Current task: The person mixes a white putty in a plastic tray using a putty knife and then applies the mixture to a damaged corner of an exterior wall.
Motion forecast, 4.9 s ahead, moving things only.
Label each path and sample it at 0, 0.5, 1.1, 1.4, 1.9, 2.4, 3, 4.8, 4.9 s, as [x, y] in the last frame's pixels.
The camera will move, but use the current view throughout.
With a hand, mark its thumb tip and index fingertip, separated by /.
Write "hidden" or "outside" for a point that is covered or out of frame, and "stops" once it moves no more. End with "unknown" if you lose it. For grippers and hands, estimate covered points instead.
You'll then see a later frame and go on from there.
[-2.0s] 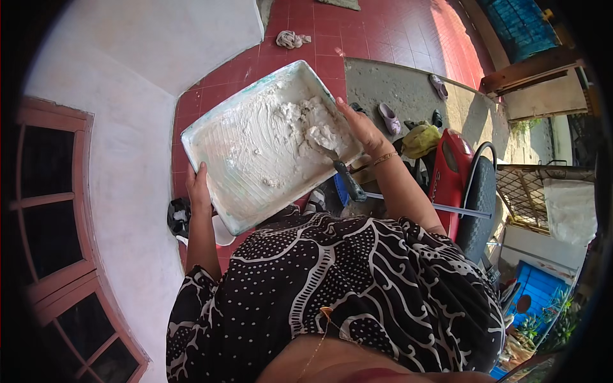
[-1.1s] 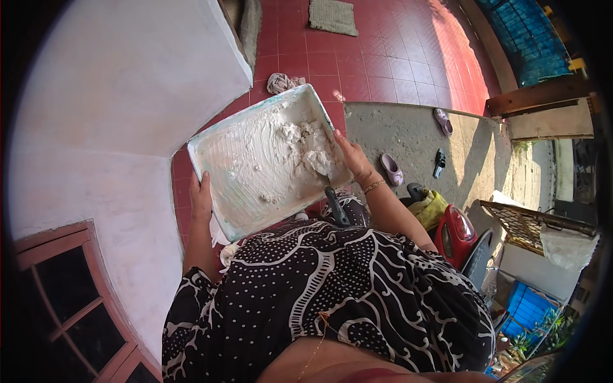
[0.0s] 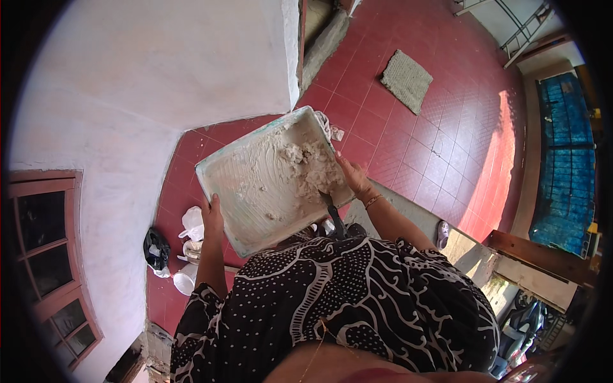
white rectangular plastic tray: [274, 181] [227, 95] [266, 84] [261, 105] [258, 123] [258, 124] [262, 126] [268, 139] [268, 139]
black-handled putty knife: [332, 211] [277, 96] [315, 71] [304, 89] [287, 111] [276, 113] [275, 118] [291, 129] [291, 129]
crumpled beige rag: [328, 126] [328, 126] [328, 126] [328, 126] [328, 126] [328, 126] [328, 126] [297, 88] [300, 86]
left hand: [215, 191]/[214, 185] [182, 126]/[184, 129] [227, 128]/[235, 131] [228, 150]/[235, 155] [238, 152]/[242, 156] [246, 142]/[248, 147] [254, 135]/[254, 140] [298, 100]/[296, 101] [300, 95]/[297, 97]
right hand: [339, 151]/[333, 155] [259, 54]/[264, 67] [284, 43]/[283, 52] [275, 64]/[273, 69] [264, 92]/[268, 99] [258, 102]/[262, 106] [261, 109]/[264, 113] [294, 88]/[293, 87] [298, 86]/[297, 85]

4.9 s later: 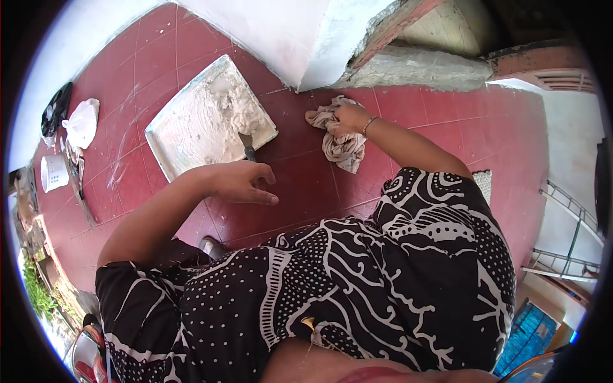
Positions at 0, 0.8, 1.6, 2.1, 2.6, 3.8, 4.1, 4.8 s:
white rectangular plastic tray: [211, 123] [211, 123] [211, 123] [211, 123] [211, 123] [154, 178] [159, 180] [163, 177]
black-handled putty knife: [249, 149] [249, 149] [249, 149] [249, 149] [249, 149] [193, 190] [202, 188] [176, 189]
crumpled beige rag: [339, 133] [399, 138] [414, 143] [417, 151] [388, 157] [334, 145] stops
left hand: [271, 196]/[264, 177] [388, 201]/[364, 175] outside outside [164, 349]/[147, 336] [111, 185]/[127, 189] [121, 187]/[135, 194] [129, 201]/[132, 197]
right hand: [332, 127]/[334, 117] [440, 142]/[439, 132] [468, 156]/[467, 145] [467, 178]/[466, 164] [405, 183]/[413, 164] [192, 156]/[206, 166] [195, 167]/[215, 165] [179, 192]/[183, 187]

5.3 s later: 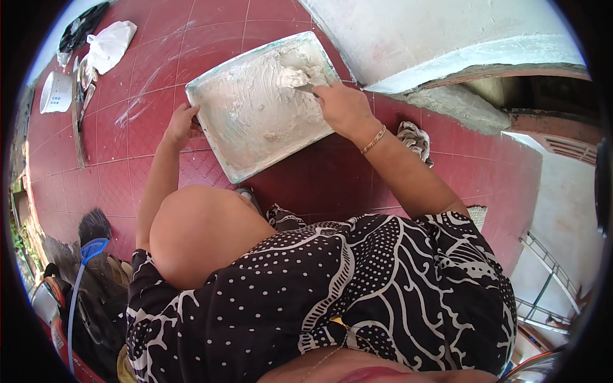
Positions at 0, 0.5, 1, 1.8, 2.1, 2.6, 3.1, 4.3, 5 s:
white rectangular plastic tray: [263, 105] [268, 105] [268, 107] [260, 103] [256, 103] [248, 101] [257, 99] [252, 79] [247, 88]
black-handled putty knife: [311, 90] [332, 101] [329, 97] [336, 112] [330, 112] [317, 106] [323, 107] [309, 121] [312, 117]
left hand: [199, 102]/[202, 106] [197, 80]/[195, 87] [195, 83]/[192, 91] [187, 83]/[185, 95] [184, 84]/[183, 92] [166, 90]/[164, 102] [196, 135]/[214, 138] [185, 91]/[199, 92] [174, 100]/[190, 101]
right hand: [325, 95]/[320, 89] [338, 98]/[334, 95] [335, 98]/[333, 93] [346, 121]/[342, 109] [340, 118]/[331, 106] [331, 110]/[316, 100] [342, 112]/[329, 101] [314, 127]/[305, 114] [299, 118]/[293, 109]

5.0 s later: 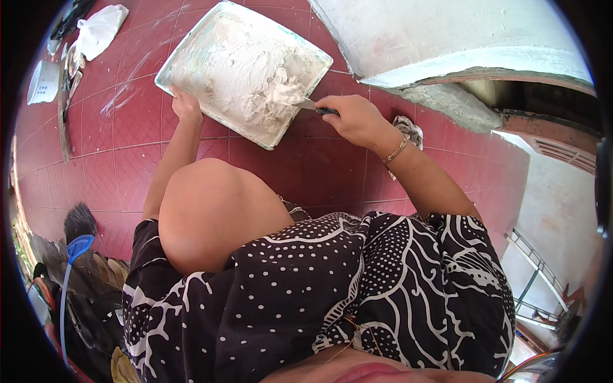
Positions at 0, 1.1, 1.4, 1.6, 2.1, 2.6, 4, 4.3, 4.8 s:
black-handled putty knife: [314, 107] [326, 81] [322, 104] [305, 125] [312, 109] [321, 100] [311, 84] [291, 77] [315, 58]
left hand: [170, 82]/[188, 84] [166, 89]/[181, 90] [168, 92]/[184, 93] [168, 88]/[183, 88] [168, 87]/[182, 84] [173, 75]/[187, 73] [173, 74]/[183, 74] [174, 68]/[188, 68] [182, 63]/[194, 63]
right hand: [329, 112]/[321, 101] [337, 85]/[341, 93] [327, 112]/[332, 117] [311, 138]/[317, 145] [321, 114]/[326, 116] [330, 106]/[337, 106] [327, 87]/[323, 87] [307, 85]/[310, 87] [326, 66]/[324, 66]

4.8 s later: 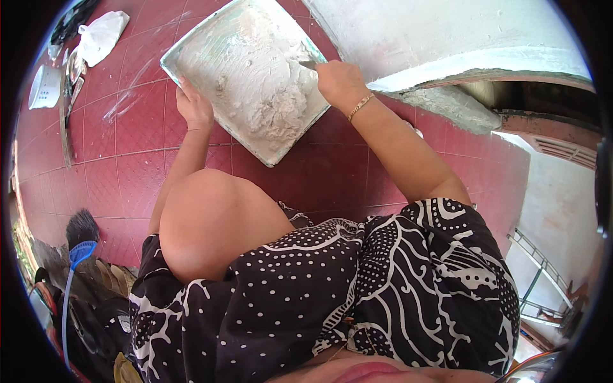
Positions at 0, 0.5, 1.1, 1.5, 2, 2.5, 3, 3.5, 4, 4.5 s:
white rectangular plastic tray: [251, 77] [252, 81] [252, 79] [249, 84] [240, 89] [247, 81] [229, 81] [233, 84] [237, 94] [234, 92]
black-handled putty knife: [311, 65] [304, 50] [304, 53] [324, 92] [312, 96] [322, 86] [305, 83] [308, 91] [301, 82] [299, 92]
crumpled beige rag: [415, 132] [415, 132] [415, 132] [415, 132] [399, 143] [358, 140] [379, 153] [378, 141] stops
left hand: [180, 75]/[192, 74] [177, 79]/[191, 80] [180, 75]/[192, 76] [178, 87]/[188, 89] [178, 104]/[189, 103] [182, 97]/[194, 100] [166, 100]/[177, 98] [165, 104]/[177, 102] [175, 121]/[185, 115] [171, 123]/[183, 118]
right hand: [323, 73]/[320, 73] [316, 62]/[319, 63] [316, 58]/[319, 59] [330, 96]/[337, 99] [396, 128]/[406, 124] [336, 161]/[335, 142] [380, 161]/[380, 145] [328, 118]/[332, 88] [316, 83]/[310, 74] [312, 97]/[311, 98]

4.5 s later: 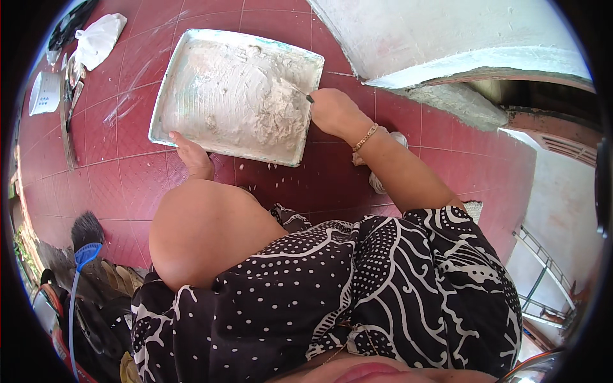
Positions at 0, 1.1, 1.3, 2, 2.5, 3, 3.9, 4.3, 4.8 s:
white rectangular plastic tray: [237, 95] [241, 99] [246, 96] [254, 83] [241, 84] [234, 85] [234, 85] [234, 85] [258, 90]
black-handled putty knife: [306, 95] [301, 109] [308, 79] [314, 102] [287, 110] [268, 107] [268, 107] [268, 107] [288, 113]
crumpled beige rag: [383, 161] [383, 161] [383, 161] [381, 165] [376, 145] [124, 205] [220, 204] [362, 162] [415, 148]
left hand: [171, 129]/[184, 122] [178, 131]/[195, 128] [184, 130]/[201, 127] [188, 90]/[191, 101] [163, 77]/[170, 87] [146, 94]/[176, 85] [109, 111]/[121, 106] [149, 76]/[145, 84] [154, 78]/[169, 100]
right hand: [318, 101]/[318, 102] [315, 125]/[314, 116] [322, 89]/[322, 86] [374, 128]/[389, 115] [396, 133]/[383, 114] [188, 159]/[157, 136] [250, 202]/[235, 197] [370, 166]/[361, 154] [310, 120]/[328, 110]

